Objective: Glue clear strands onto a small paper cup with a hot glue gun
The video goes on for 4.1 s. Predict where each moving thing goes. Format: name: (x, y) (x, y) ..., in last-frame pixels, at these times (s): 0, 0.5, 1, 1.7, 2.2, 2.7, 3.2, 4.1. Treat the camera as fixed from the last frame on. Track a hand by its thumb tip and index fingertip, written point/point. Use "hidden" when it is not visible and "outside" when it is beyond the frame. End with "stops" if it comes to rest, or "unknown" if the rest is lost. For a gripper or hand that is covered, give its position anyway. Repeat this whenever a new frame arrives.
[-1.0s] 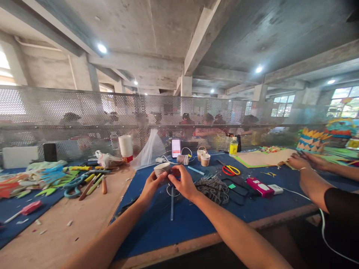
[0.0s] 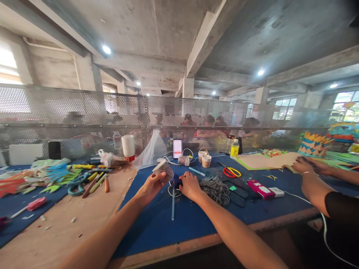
small paper cup wrapped in gray cord: (163, 170) (163, 169) (158, 168) stops
blue hot glue gun: (177, 182) (176, 181) (183, 166) (173, 175) stops
left hand: (166, 173)/(168, 168) (166, 173)/(167, 168) (165, 171)/(163, 165) (166, 173)/(162, 167) (165, 172)/(160, 167) stops
right hand: (180, 185)/(180, 179) (180, 184)/(181, 178) (183, 170)/(183, 167) (170, 178)/(172, 177) stops

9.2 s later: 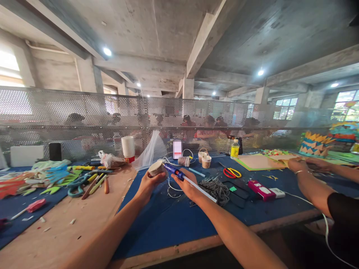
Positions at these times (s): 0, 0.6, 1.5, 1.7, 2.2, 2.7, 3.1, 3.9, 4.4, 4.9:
small paper cup wrapped in gray cord: (156, 168) (157, 168) (157, 169) (159, 170) (163, 174) (163, 175) (165, 176) stops
blue hot glue gun: (174, 172) (174, 172) (179, 180) (178, 182) stops
left hand: (166, 173)/(161, 167) (165, 172)/(161, 167) (164, 169)/(163, 167) (165, 170)/(164, 168) (170, 175)/(167, 172) (170, 174)/(168, 172) (171, 175)/(170, 172) stops
right hand: (173, 174)/(177, 179) (172, 175)/(175, 178) (183, 186)/(184, 179) (183, 183)/(182, 177) (168, 181)/(170, 180) (173, 172)/(174, 176) (177, 169)/(177, 174) stops

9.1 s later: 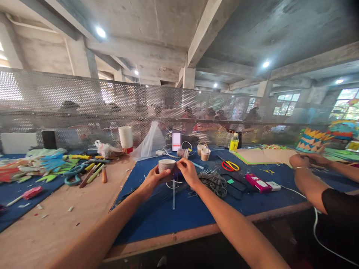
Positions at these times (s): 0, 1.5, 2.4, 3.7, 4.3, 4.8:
small paper cup wrapped in gray cord: (167, 167) (165, 165) (164, 166) (160, 165) (157, 162) (156, 161)
blue hot glue gun: (176, 174) (176, 174) (176, 174) (176, 174) (179, 161) (174, 166)
thin gray cord strand: (177, 163) (174, 165) (172, 167) (167, 180) stops
left hand: (171, 170)/(172, 165) (168, 166)/(168, 162) (168, 166)/(163, 163) (164, 163)/(162, 162) (161, 162)/(158, 160) (161, 161)/(157, 160)
right hand: (177, 162)/(178, 167) (174, 164)/(175, 166) (174, 164)/(173, 168) (180, 177)/(180, 170) (177, 163)/(177, 162) (172, 169)/(172, 168)

